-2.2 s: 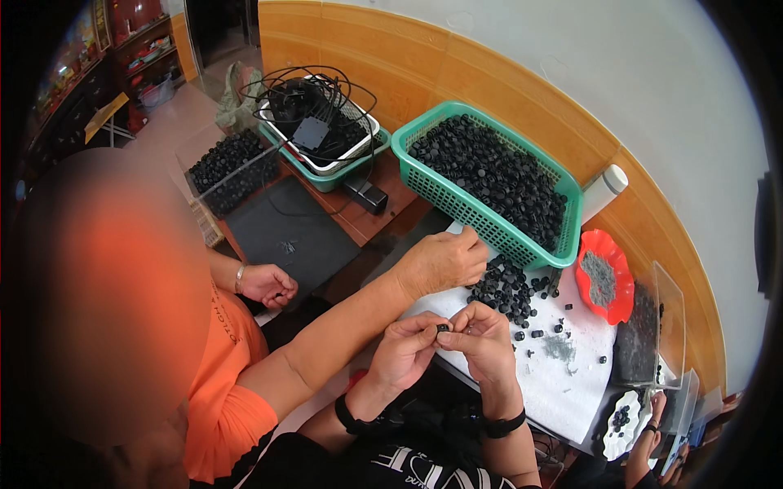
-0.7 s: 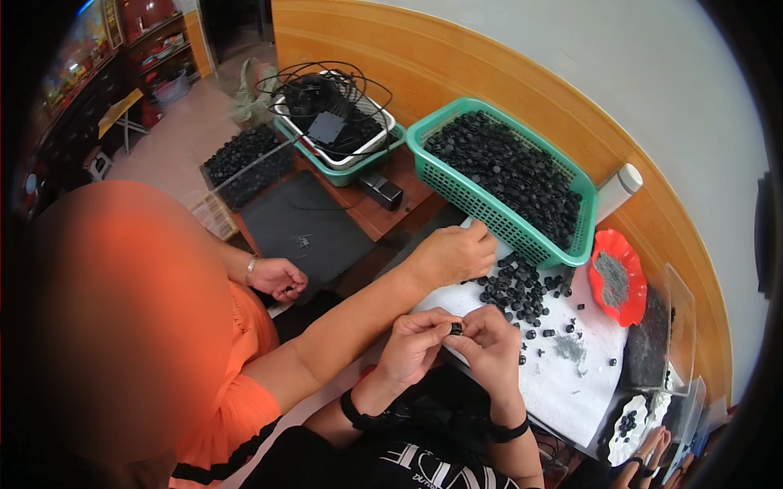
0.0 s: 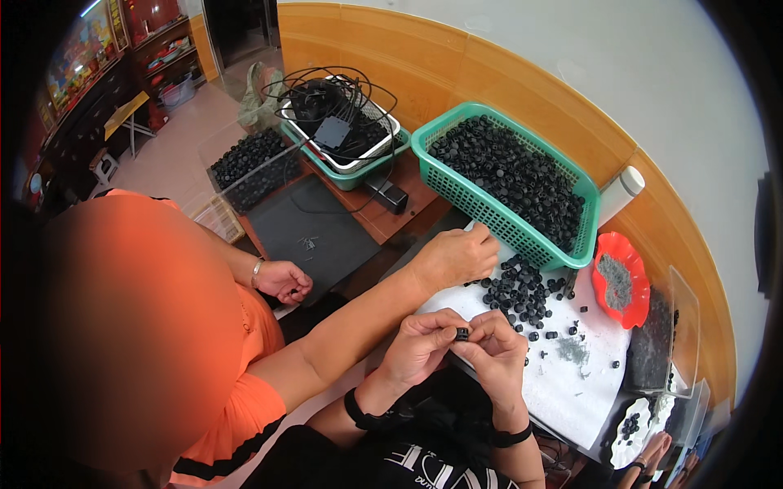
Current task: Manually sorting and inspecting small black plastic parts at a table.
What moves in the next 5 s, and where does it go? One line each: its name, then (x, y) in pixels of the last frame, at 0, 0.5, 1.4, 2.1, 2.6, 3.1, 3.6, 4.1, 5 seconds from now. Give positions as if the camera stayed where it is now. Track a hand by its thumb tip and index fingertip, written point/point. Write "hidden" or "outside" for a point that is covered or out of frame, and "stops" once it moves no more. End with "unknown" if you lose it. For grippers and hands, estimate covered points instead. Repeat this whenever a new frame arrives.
left hand: (455, 332)/(467, 328) (455, 332)/(468, 327) (452, 330)/(465, 327) (449, 325)/(461, 321) (447, 329)/(460, 326) (446, 331)/(459, 328) (441, 331)/(456, 331) (441, 318)/(460, 315) (457, 329)/(466, 317)
right hand: (456, 342)/(472, 342) (458, 336)/(472, 339) (455, 340)/(471, 339) (454, 329)/(466, 334) (451, 338)/(467, 339) (447, 343)/(467, 344) (458, 341)/(470, 345) (455, 327)/(469, 318) (591, 274)/(595, 254)

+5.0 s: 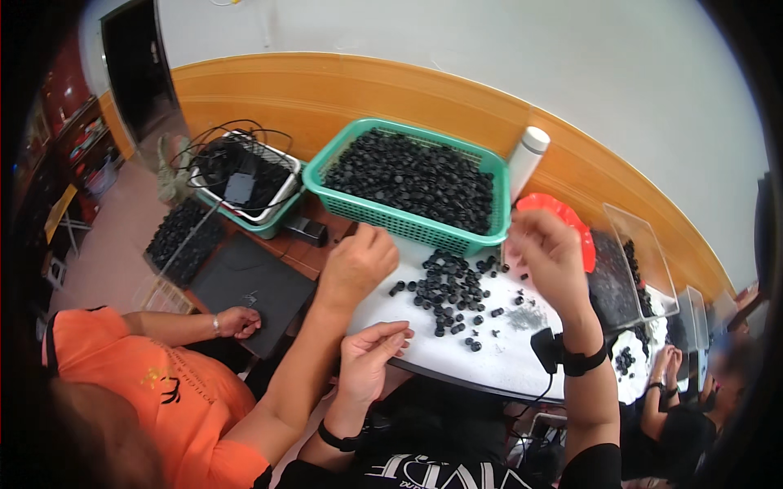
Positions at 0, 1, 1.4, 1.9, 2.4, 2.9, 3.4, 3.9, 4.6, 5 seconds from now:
small black plastic cap: hidden (471, 353) (463, 352) (461, 361) (452, 357) (454, 353) (454, 354) (456, 355) stops
left hand: (402, 337)/(408, 324) (459, 357)/(470, 345) (451, 356)/(462, 342) (453, 364)/(462, 352) (446, 360)/(455, 348) (446, 358)/(453, 344) (445, 358)/(453, 345) (446, 360)/(454, 346) (447, 367)/(454, 351) (447, 367)/(454, 352)
right hand: (514, 249)/(512, 229) (474, 362)/(481, 356) (515, 343)/(513, 336) (469, 372)/(473, 358) (540, 357)/(544, 346) (555, 346)/(555, 343) (546, 343)/(549, 340) (519, 359)/(517, 354) (506, 364)/(505, 363) (505, 368)/(502, 364)

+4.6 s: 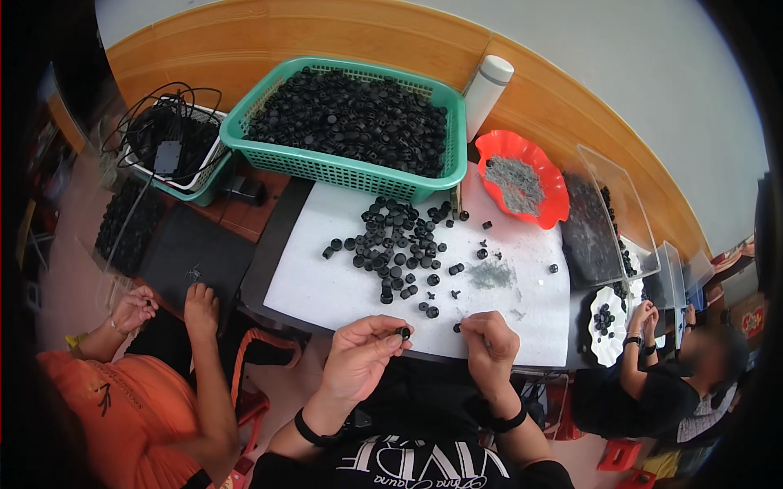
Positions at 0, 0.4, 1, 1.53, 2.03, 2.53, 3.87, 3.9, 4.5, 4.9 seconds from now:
small black plastic cap: (404, 333) (405, 333) (403, 331) (379, 314) (333, 285) (300, 277) (375, 322) stops
small black plastic insert: (456, 328) (456, 328) (456, 328) (458, 328) (462, 320) (443, 327) (395, 335) (394, 336) (384, 332) (384, 330)
left hand: (393, 341)/(399, 321) (394, 341)/(400, 322) (391, 338)/(398, 319) (364, 324)/(376, 304) (317, 295)/(323, 273) (285, 285)/(293, 268) (358, 326)/(372, 310) stops
right hand: (467, 328)/(465, 327) (466, 332)/(461, 329) (463, 339)/(466, 320) (464, 335)/(466, 325) (461, 329)/(467, 318) (444, 334)/(447, 324) (392, 342)/(400, 330) (392, 341)/(399, 330) (385, 335)/(391, 328) (383, 338)/(390, 333)

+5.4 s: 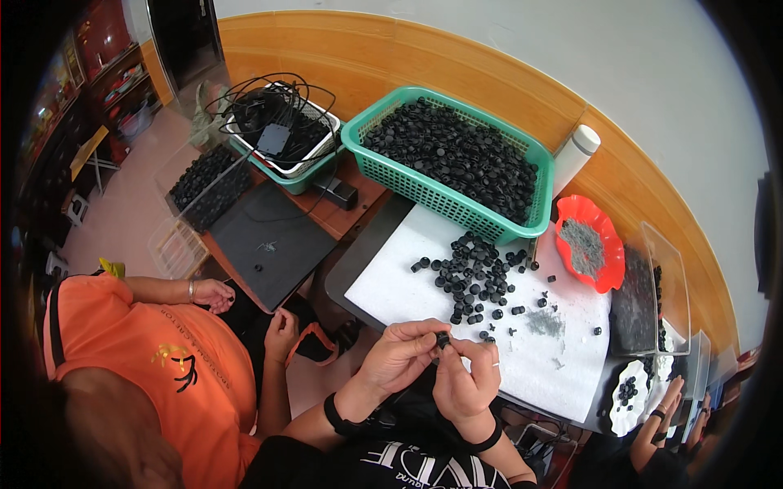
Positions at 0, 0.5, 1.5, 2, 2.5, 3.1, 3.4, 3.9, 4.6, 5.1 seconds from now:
small black plastic cap: (442, 339) (429, 335) (422, 339) (421, 338) (419, 335) (415, 333) (406, 326) stops
left hand: (426, 337)/(442, 326) (413, 335)/(431, 322) (412, 340)/(426, 330) (410, 339)/(425, 328) (407, 336)/(422, 325) (402, 333)/(419, 326) (393, 326)/(410, 318) (388, 322)/(406, 313) (387, 321)/(405, 312) (388, 328)/(403, 318)
right hand: (445, 352)/(448, 346) (434, 351)/(434, 344) (430, 358)/(427, 344) (427, 349)/(429, 346) (422, 342)/(434, 343) (424, 339)/(433, 342) (418, 335)/(423, 333) (409, 332)/(418, 330) (413, 333)/(406, 323) (410, 340)/(404, 330)

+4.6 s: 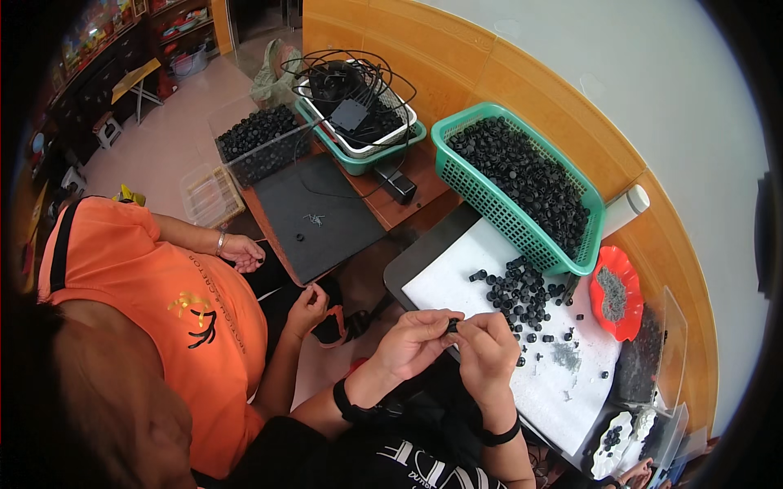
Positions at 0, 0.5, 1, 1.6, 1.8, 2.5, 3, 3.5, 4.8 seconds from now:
left hand: (438, 321)/(456, 316) (440, 328)/(457, 321) (439, 332)/(455, 322) (435, 335)/(451, 328) (436, 334)/(451, 328) (441, 330)/(460, 328) (438, 327)/(458, 323) (436, 327)/(453, 323) (540, 223)/(534, 217)
right hand: (460, 338)/(460, 327) (455, 343)/(456, 333) (455, 347)/(455, 337) (448, 344)/(456, 337) (448, 345)/(453, 335) (456, 346)/(465, 340) (456, 340)/(463, 333) (454, 338)/(465, 334) (505, 391)/(509, 390)

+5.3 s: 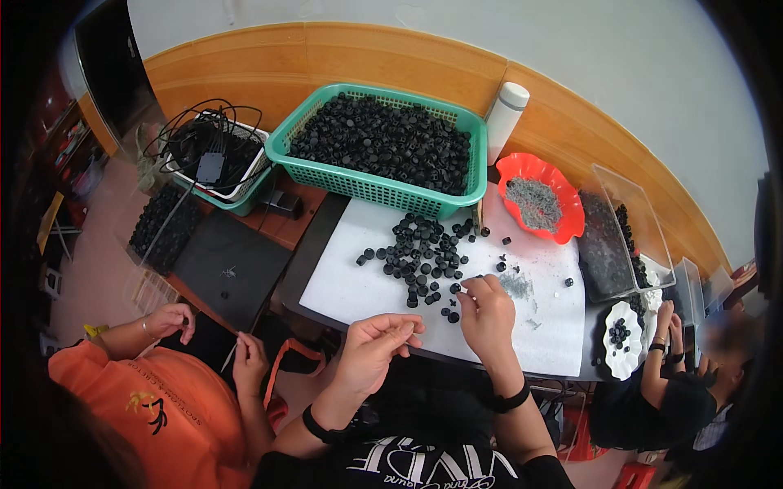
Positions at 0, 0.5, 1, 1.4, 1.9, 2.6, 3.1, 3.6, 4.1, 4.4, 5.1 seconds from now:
small black plastic cap: (455, 289) (451, 356) (437, 348) (422, 337) (414, 337) (415, 334) (412, 333) (400, 324) (394, 322) (393, 318) (303, 276)
small black plastic insert: (453, 318) (453, 318) (453, 318) (453, 318) hidden hidden hidden hidden hidden (482, 325) (482, 323)
left hand: (406, 327)/(417, 319) (439, 351)/(452, 340) (429, 351)/(437, 339) (415, 346)/(423, 329) (409, 345)/(416, 327) (412, 344)/(418, 326) (409, 343)/(415, 325) (388, 331)/(399, 314) (387, 330)/(393, 310) (382, 327)/(388, 308) (296, 283)/(301, 267)
right hand: (463, 298)/(464, 290) (455, 365)/(457, 352) (482, 342)/(488, 333) (480, 325)/(484, 322) (457, 321)/(457, 317) (453, 310)/(454, 307) (450, 312)/(450, 310) (452, 326)/(443, 309) (483, 331)/(483, 325) (475, 335)/(484, 323) (483, 329)/(487, 318)

